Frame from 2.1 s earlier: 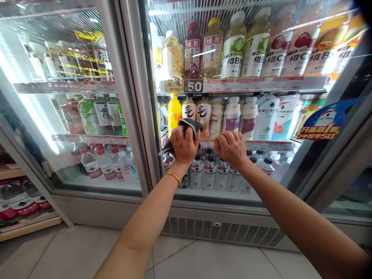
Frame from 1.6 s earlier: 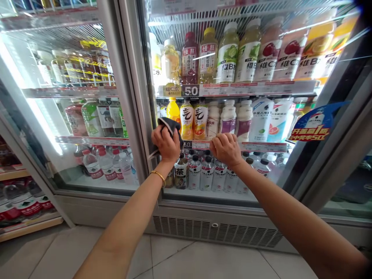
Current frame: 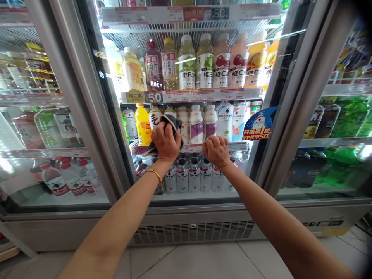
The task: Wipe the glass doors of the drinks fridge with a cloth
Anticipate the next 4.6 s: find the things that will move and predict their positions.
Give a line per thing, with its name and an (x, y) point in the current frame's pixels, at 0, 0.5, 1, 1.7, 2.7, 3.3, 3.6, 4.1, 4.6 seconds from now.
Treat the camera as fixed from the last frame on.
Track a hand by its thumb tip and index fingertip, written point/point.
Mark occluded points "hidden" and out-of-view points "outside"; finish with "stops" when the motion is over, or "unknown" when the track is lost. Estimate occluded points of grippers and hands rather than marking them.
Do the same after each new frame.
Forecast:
dark grey cleaning cloth: (167, 128) (189, 148) (194, 129) (192, 125) (221, 138) (223, 121) (217, 142) (234, 131) (234, 121)
left hand: (180, 132)/(173, 124) (193, 155)/(195, 147) (203, 136)/(200, 126) (203, 130)/(198, 121) (228, 149)/(230, 139) (234, 129)/(230, 118) (220, 149)/(224, 141) (243, 140)/(243, 129) (244, 130)/(240, 119)
right hand: (205, 143)/(206, 146) (207, 143)/(208, 146) (212, 136)/(212, 139) (211, 136)/(212, 139) (239, 131)/(239, 133) (240, 131)/(240, 133) (242, 135)/(242, 137) (249, 131)/(249, 132) (258, 130)/(255, 133)

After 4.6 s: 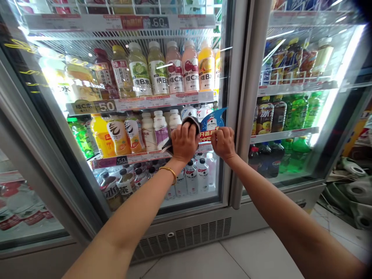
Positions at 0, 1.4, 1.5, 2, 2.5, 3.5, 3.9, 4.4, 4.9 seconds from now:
dark grey cleaning cloth: (188, 128) (211, 139) (206, 140) (202, 126) (175, 160) (163, 128) (145, 159) (128, 135) (141, 143)
left hand: (198, 136)/(194, 126) (211, 145)/(213, 129) (201, 145)/(204, 134) (140, 144)/(139, 144) (140, 149)/(140, 149) (119, 158)/(120, 159) (119, 159)/(121, 159) (119, 159)/(122, 160) (96, 161)/(98, 162)
right hand: (214, 134)/(213, 137) (215, 140)/(217, 129) (207, 141)/(218, 128) (196, 129)/(208, 119) (171, 167)/(162, 160) (159, 138)/(159, 123) (145, 169)/(132, 165) (127, 146)/(123, 131) (142, 155)/(133, 145)

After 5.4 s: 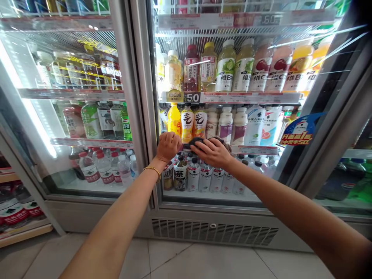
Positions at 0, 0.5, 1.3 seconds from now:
dark grey cleaning cloth: (203, 144) (194, 119) (181, 120)
left hand: (179, 139)/(178, 141) (179, 139)/(178, 142) (167, 139)/(166, 141)
right hand: (201, 153)/(192, 147) (193, 129)/(192, 113) (180, 131)/(177, 117)

